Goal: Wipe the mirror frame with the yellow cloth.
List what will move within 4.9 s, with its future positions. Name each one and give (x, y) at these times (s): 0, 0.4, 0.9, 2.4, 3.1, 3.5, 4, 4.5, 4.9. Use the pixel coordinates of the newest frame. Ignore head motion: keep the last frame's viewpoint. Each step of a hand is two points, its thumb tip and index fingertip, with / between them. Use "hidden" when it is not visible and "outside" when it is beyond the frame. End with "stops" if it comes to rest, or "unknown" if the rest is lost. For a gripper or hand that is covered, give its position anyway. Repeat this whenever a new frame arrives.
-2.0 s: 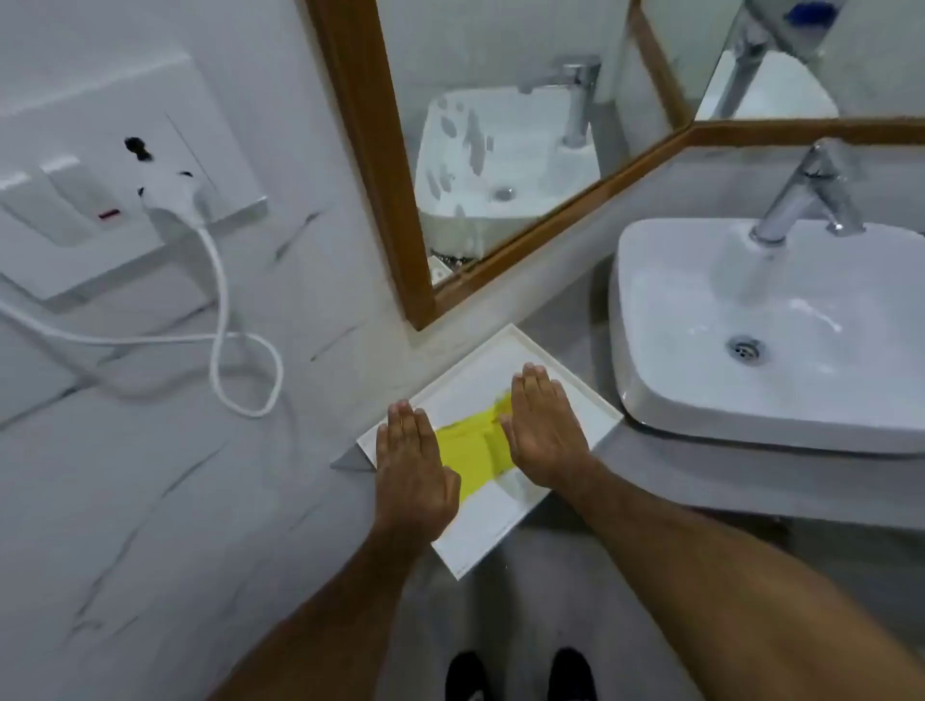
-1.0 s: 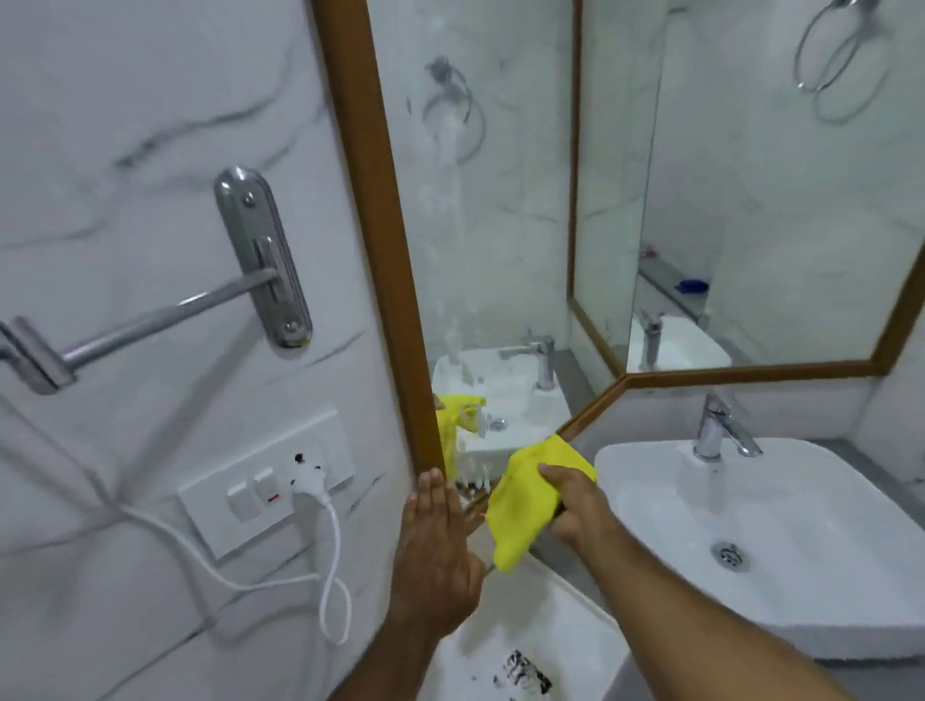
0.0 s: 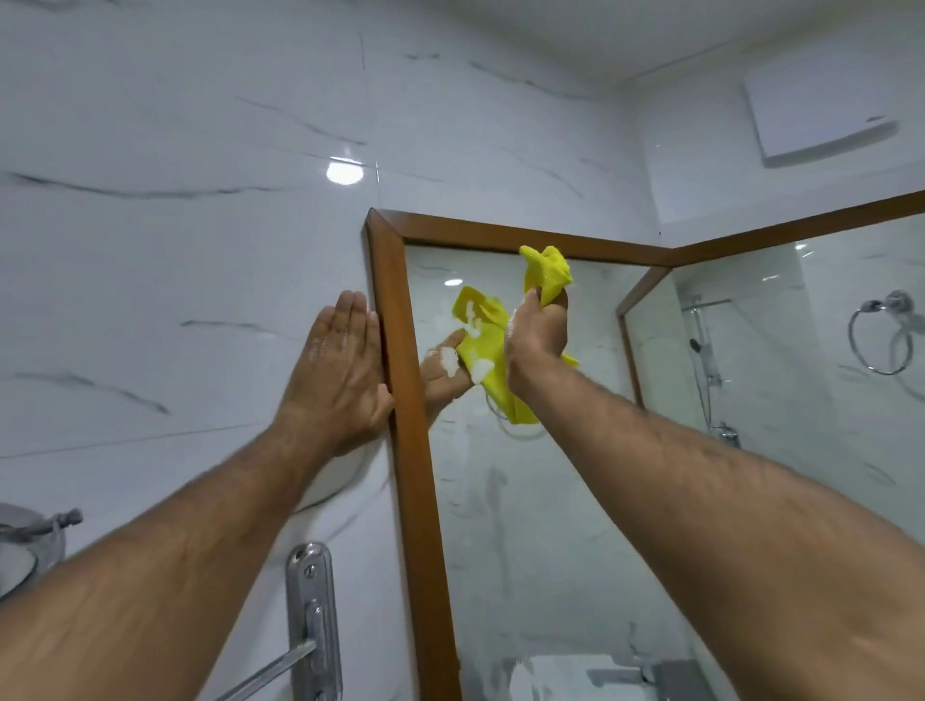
yellow cloth: (543, 278) (509, 315) (493, 354) (516, 509) (526, 578) (533, 672) outside outside outside
left hand: (391, 369)/(367, 306) (389, 367)/(372, 304) (403, 369)/(377, 302) (417, 495)/(394, 423) (430, 555)/(400, 486) (437, 641)/(406, 567) outside/(415, 652) outside/(419, 678) outside/(422, 689)
right hand: (536, 289)/(542, 273) (442, 290)/(473, 266) (433, 385)/(446, 334) (458, 553)/(459, 492) (467, 627)/(466, 568) outside/(480, 672) outside outside outside

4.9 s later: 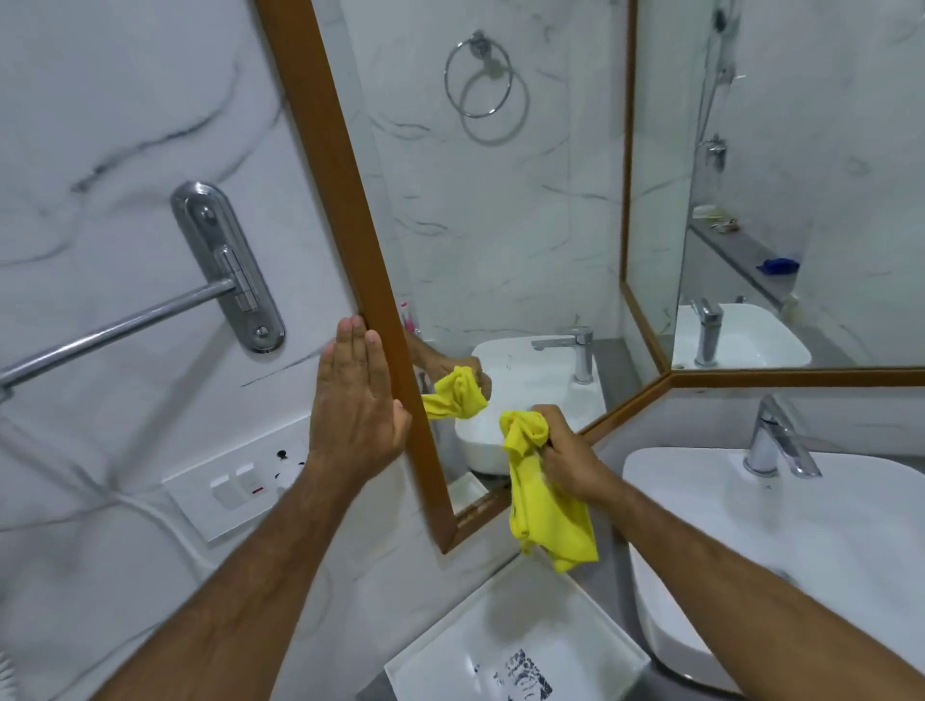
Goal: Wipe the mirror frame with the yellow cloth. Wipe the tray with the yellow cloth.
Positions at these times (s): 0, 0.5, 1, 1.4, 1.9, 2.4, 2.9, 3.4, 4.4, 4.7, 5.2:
yellow cloth: (541, 494) (483, 255) (482, 335) (499, 443) (491, 482) outside outside (408, 127) (482, 511) (511, 575) (510, 677)
left hand: (393, 403)/(367, 330) (371, 332)/(351, 238) (386, 345)/(357, 258) (399, 358)/(361, 286) (393, 380)/(364, 301) (265, 27)/outside outside (305, 101)/outside (422, 497)/(394, 440) (459, 672)/(438, 601) outside
right hand: (538, 446)/(522, 421) (497, 277)/(520, 216) (508, 347)/(515, 330) (522, 478)/(524, 471) (500, 470)/(496, 481) outside outside (409, 183)/(394, 145) (499, 558)/(473, 534) (525, 647)/(502, 597) (515, 700)/(531, 668)

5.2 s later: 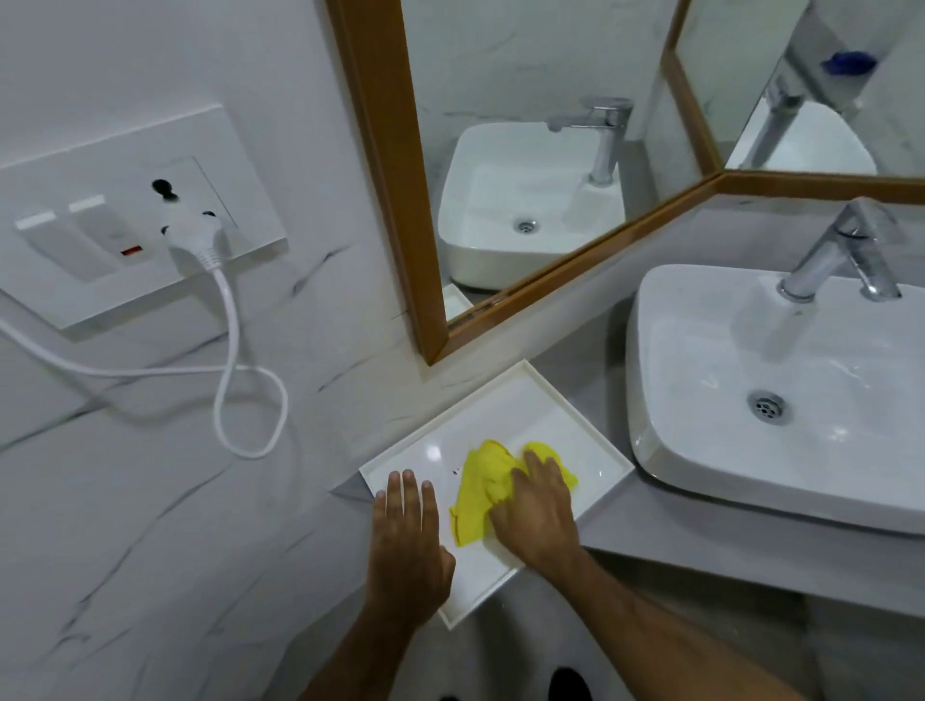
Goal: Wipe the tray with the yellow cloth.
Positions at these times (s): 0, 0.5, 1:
yellow cloth: (494, 483) (497, 465) (510, 500)
left hand: (437, 571)/(418, 504) (451, 543)/(425, 481) (459, 533)/(440, 477)
right hand: (499, 503)/(515, 475) (526, 464)/(541, 451) (559, 473)/(574, 468)

